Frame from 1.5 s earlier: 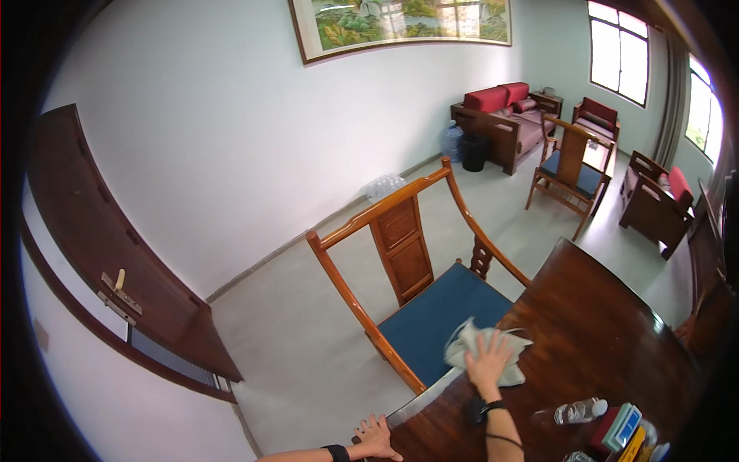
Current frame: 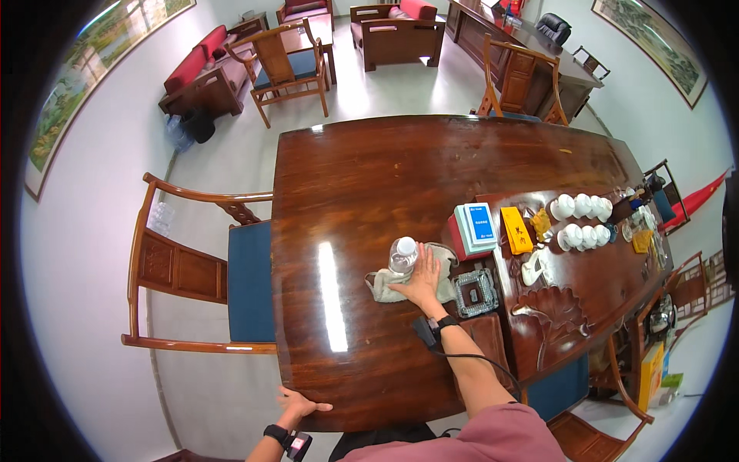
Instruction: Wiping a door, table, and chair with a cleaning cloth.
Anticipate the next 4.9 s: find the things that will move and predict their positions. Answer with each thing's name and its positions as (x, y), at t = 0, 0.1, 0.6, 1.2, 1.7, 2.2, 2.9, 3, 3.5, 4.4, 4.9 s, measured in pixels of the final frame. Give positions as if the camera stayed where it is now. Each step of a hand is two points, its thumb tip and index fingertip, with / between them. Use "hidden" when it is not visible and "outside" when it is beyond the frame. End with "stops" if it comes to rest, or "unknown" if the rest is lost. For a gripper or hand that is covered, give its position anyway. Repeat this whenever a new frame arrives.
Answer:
gray-green cleaning cloth: (412, 277) (410, 271) (388, 241) (410, 316) (389, 411) (317, 447) outside outside outside outside outside
clear plastic water bottle with white cap: (402, 259) (401, 252) (368, 219) (367, 225) stops
left hand: (331, 407)/(278, 388) (332, 407)/(278, 389) (331, 409)/(278, 393) (338, 398)/(287, 383) (326, 445)/(319, 432) outside/(308, 460) outside outside outside outside outside
right hand: (390, 285)/(420, 244) (387, 280)/(415, 239) (366, 253)/(383, 212) (388, 323)/(404, 291) (373, 425)/(376, 404) (312, 456)/(297, 441) outside/(358, 461) outside (390, 461)/(381, 457) outside outside

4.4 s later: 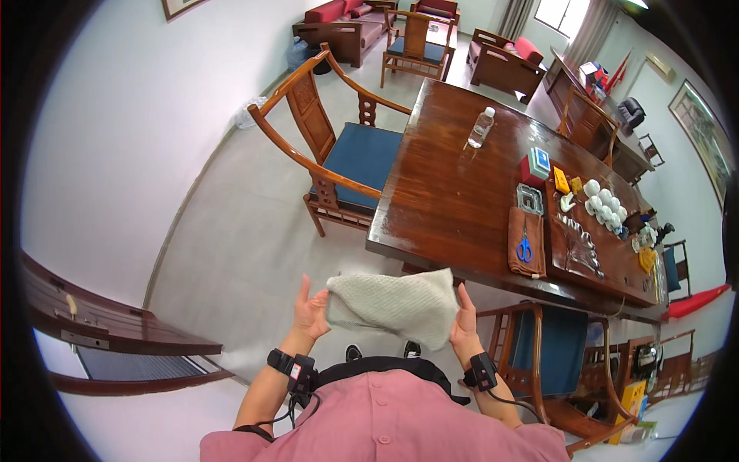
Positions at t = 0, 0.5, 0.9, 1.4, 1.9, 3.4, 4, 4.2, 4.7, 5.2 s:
gray-green cleaning cloth: (393, 305) (393, 324) (387, 325) (433, 252) (444, 216) (441, 237) (424, 223) (397, 218) hidden hidden
left hand: (316, 279)/(345, 281) (344, 293)/(349, 291) (352, 292)/(355, 292) (396, 231)/(394, 232) (395, 222)/(384, 212) (389, 247)/(367, 218) (252, 311)/(268, 310) (193, 364)/(208, 350) (264, 428)/(265, 422) (256, 429)/(254, 423)
right hand: (458, 287)/(432, 284) (441, 322)/(426, 317) (445, 329)/(435, 320) (480, 258)/(475, 258) (488, 242)/(491, 240) (433, 244)/(443, 223) (416, 231)/(423, 209) (398, 235)/(405, 211) (375, 225)/(386, 204) (387, 218)/(404, 204)

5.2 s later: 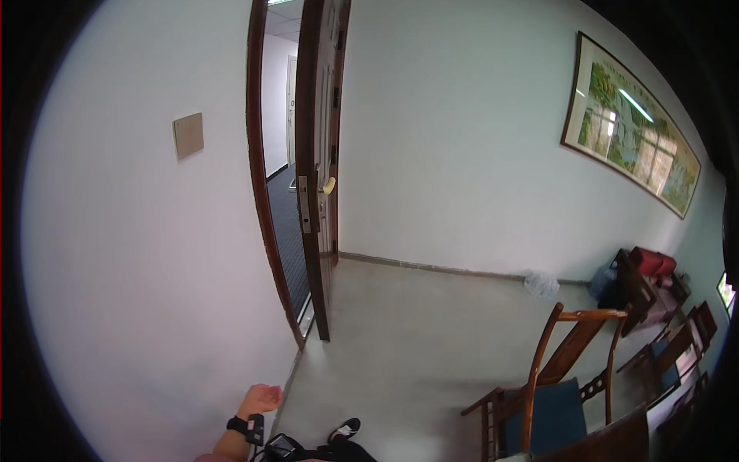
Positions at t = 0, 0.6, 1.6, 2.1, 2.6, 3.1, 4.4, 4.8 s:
left hand: (264, 387)/(270, 386) outside (537, 439)/(580, 445) (327, 295)/(347, 304) (318, 288)/(343, 289) (337, 311)/(339, 291) (322, 321)/(317, 299) (319, 324)/(314, 300)

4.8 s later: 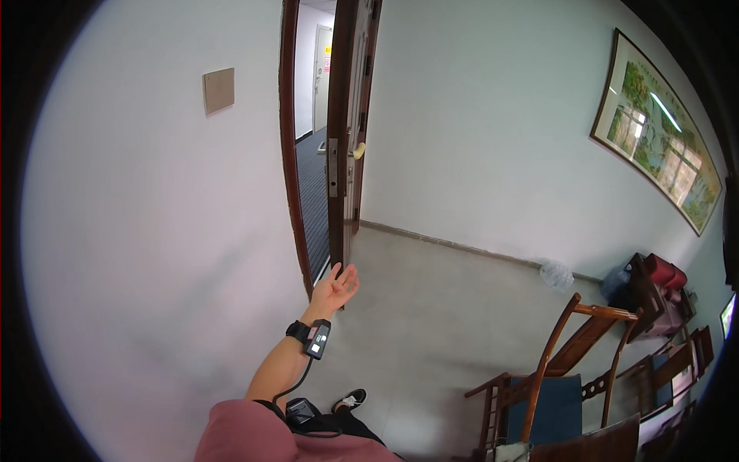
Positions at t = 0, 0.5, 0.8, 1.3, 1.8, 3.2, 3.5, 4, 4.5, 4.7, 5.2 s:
left hand: (343, 288)/(339, 264) (341, 289)/(338, 266) (339, 289)/(336, 267) (338, 292)/(336, 270) (336, 294)/(334, 272) (334, 292)/(332, 267) (333, 292)/(331, 266) (334, 292)/(333, 264) (334, 293)/(332, 266) (333, 294)/(331, 267) (323, 297)/(322, 281)

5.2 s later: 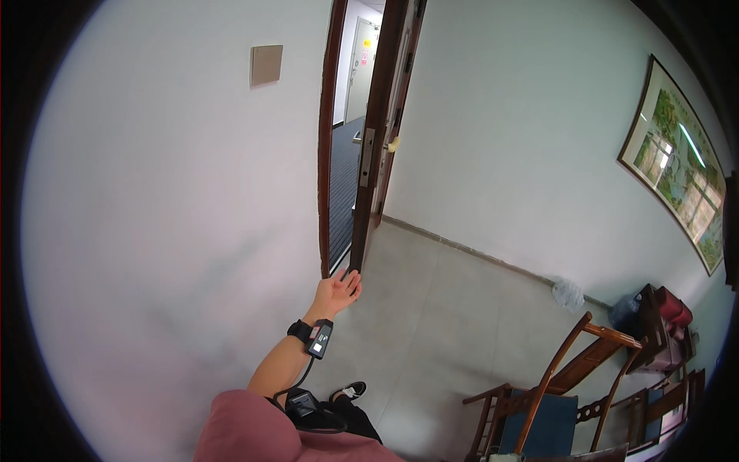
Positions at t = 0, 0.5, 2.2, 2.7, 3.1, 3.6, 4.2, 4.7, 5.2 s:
left hand: (343, 284)/(344, 268) (332, 281)/(334, 278) (417, 211)/(414, 195) (395, 361)/(408, 349) (376, 347)/(367, 347) (371, 341)/(361, 343) (390, 225)/(391, 220) (376, 361)/(385, 360) (346, 358)/(345, 353)

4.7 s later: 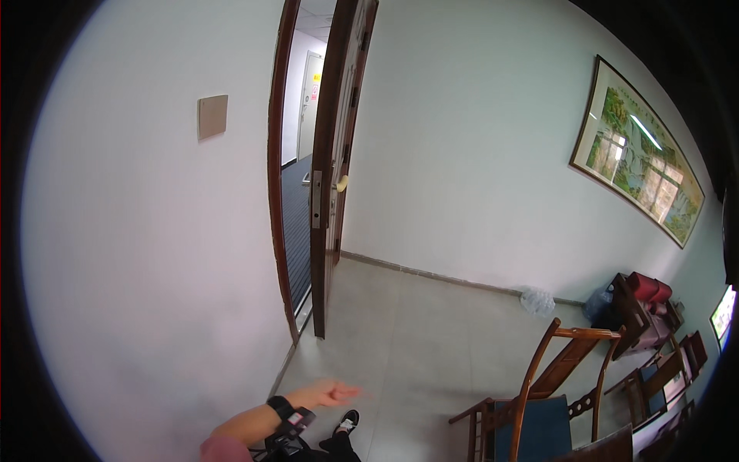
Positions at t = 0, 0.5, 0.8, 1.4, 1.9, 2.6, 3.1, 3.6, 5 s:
left hand: (343, 396)/(352, 395) (314, 397)/(312, 392) (317, 398)/(312, 393) (306, 398)/(298, 395) (298, 397)/(287, 396) (305, 394)/(295, 391) (308, 380)/(324, 380) (348, 409)/(355, 408) outside

